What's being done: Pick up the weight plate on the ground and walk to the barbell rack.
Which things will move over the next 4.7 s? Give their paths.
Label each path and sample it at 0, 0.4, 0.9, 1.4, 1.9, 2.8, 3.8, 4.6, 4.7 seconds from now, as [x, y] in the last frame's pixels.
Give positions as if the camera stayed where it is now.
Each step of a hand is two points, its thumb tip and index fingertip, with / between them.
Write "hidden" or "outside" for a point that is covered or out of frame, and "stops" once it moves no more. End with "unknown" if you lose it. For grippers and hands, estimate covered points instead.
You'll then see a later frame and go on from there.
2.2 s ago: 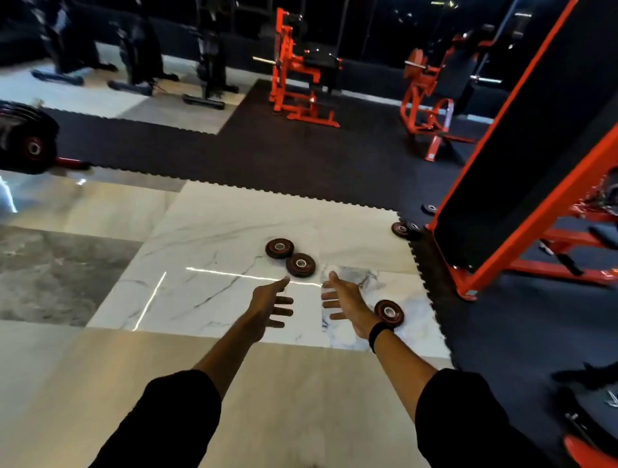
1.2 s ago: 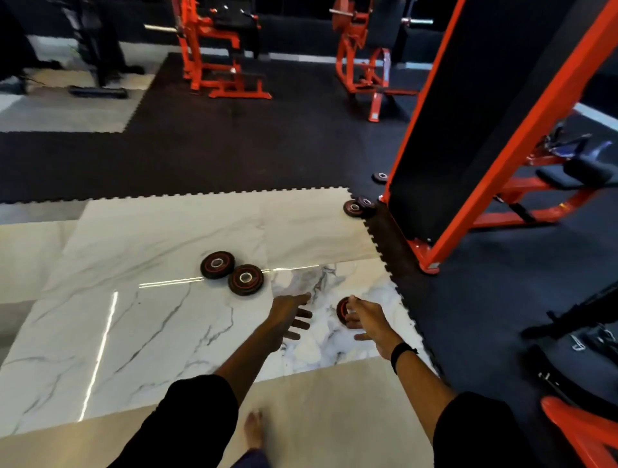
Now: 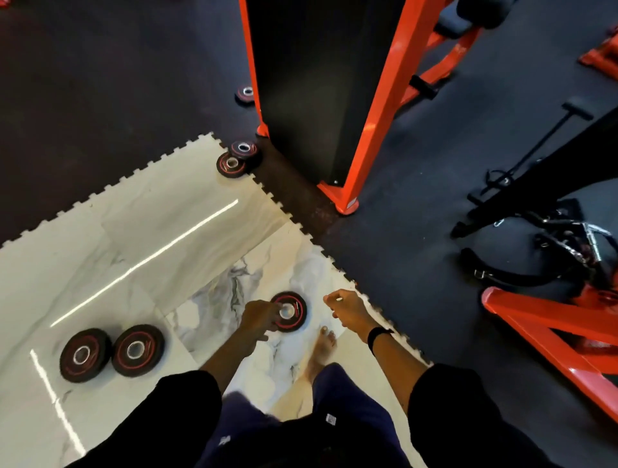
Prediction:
black weight plate with red ring: [287, 311] [287, 311] [287, 307] [286, 309] [283, 289] outside hidden hidden hidden
left hand: [280, 304]/[280, 312] [283, 301]/[274, 308] [284, 312]/[271, 305] [285, 309]/[268, 301] [278, 287]/[253, 279] outside unknown
right hand: [325, 297]/[328, 303] [307, 300]/[309, 305] [287, 311]/[304, 309] [289, 310]/[308, 304] [284, 288]/[317, 277] outside unknown

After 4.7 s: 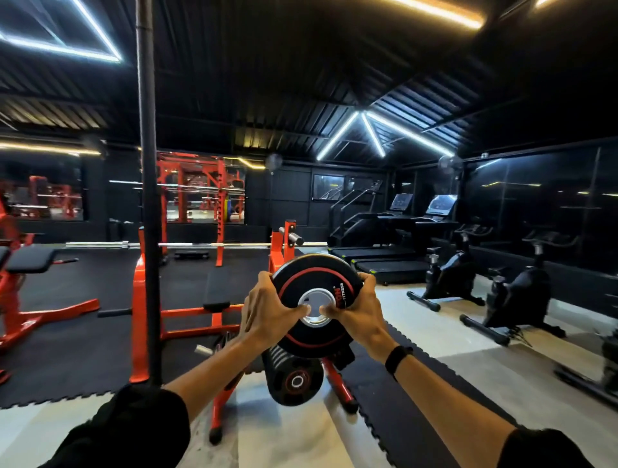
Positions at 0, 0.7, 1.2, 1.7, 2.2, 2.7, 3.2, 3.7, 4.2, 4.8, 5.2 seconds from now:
black weight plate with red ring: [316, 306] [321, 261] [309, 249] [300, 245] [301, 243] [295, 239] stops
left hand: [311, 301]/[280, 279] [312, 254]/[301, 251] [302, 244]/[295, 241] [293, 241]/[288, 237] [294, 240]/[290, 235] [290, 237]/[283, 229] [288, 236]/[278, 224] [287, 236]/[281, 233] stops
right hand: [318, 302]/[348, 273] [333, 249]/[336, 243] [318, 240]/[320, 235] [307, 239]/[309, 233] [307, 237]/[309, 231] [301, 234]/[303, 228] stops

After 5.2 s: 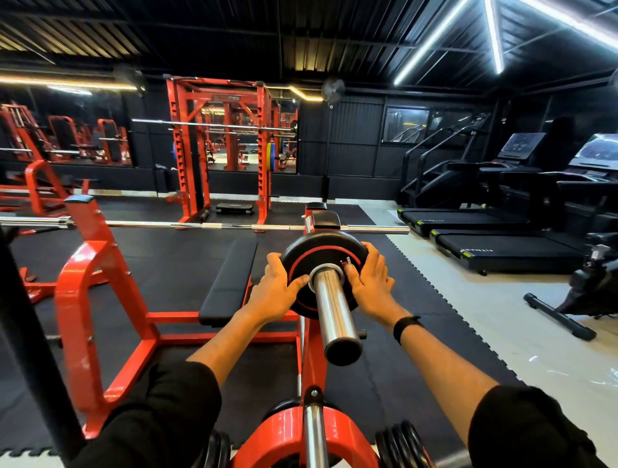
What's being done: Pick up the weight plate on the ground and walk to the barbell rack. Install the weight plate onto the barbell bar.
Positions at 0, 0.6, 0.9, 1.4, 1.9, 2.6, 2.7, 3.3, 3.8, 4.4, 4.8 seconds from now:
left hand: [307, 274]/[286, 263] [273, 427]/[240, 404] outside unknown
right hand: [348, 262]/[361, 246] [295, 434]/[309, 382] outside unknown

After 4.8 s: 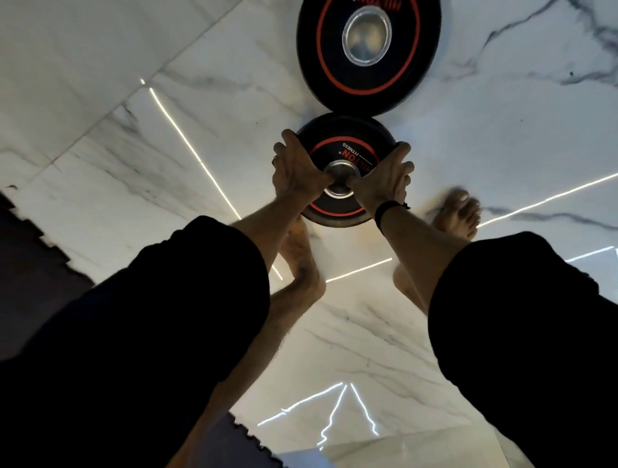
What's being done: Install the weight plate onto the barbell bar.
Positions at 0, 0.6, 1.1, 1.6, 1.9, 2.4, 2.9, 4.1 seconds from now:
black weight plate with red ring: [341, 173] [454, 345] hidden hidden hidden hidden hidden hidden
left hand: [336, 176]/[296, 142] [438, 393]/[289, 253] unknown
right hand: [347, 180]/[390, 155] [492, 434]/outside unknown

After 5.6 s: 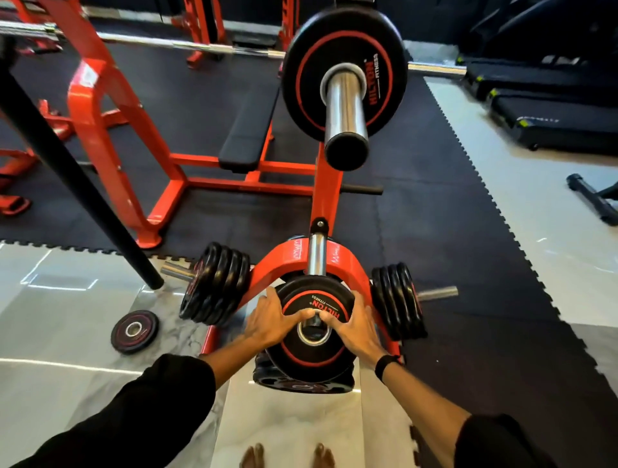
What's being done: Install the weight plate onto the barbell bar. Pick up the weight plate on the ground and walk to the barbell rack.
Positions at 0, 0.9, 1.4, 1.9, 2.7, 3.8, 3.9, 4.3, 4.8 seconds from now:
black weight plate with red ring: [313, 328] [309, 316] [307, 300] [309, 256] [307, 227] [303, 269] [303, 269] hidden hidden
left hand: [316, 309]/[281, 290] [299, 319]/[286, 298] [297, 313]/[288, 291] [301, 276]/[291, 254] [299, 245]/[284, 230] [102, 422]/[63, 433] outside outside outside
right hand: [318, 310]/[344, 290] [325, 329]/[348, 305] [328, 318]/[347, 295] [328, 279]/[349, 263] [334, 244]/[351, 230] [124, 375]/[140, 350] [91, 430]/[105, 396] outside outside

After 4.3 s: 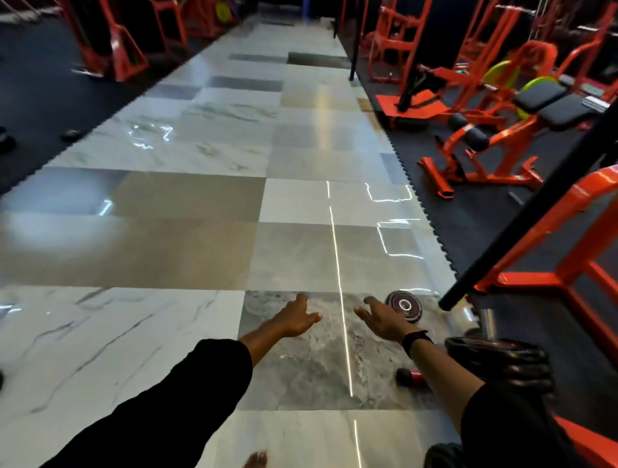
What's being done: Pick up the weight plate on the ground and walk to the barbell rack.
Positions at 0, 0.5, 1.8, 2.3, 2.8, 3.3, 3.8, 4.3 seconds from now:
black weight plate with red ring: [404, 306] [404, 306] [404, 306] [404, 306] [404, 306] [404, 306] [405, 305] [410, 294]
left hand: [322, 314]/[303, 298] [310, 317]/[300, 302] [406, 263]/[394, 256] [424, 237]/[417, 233] [439, 237]/[427, 235] [419, 276]/[404, 277] [402, 305]/[395, 293] [407, 293]/[401, 282]
right hand: [356, 309]/[367, 304] [344, 329]/[358, 332] [427, 267]/[434, 270] [452, 240]/[460, 247] [466, 242]/[469, 250] [437, 280]/[440, 286] [403, 307]/[420, 311] [412, 298]/[426, 300]

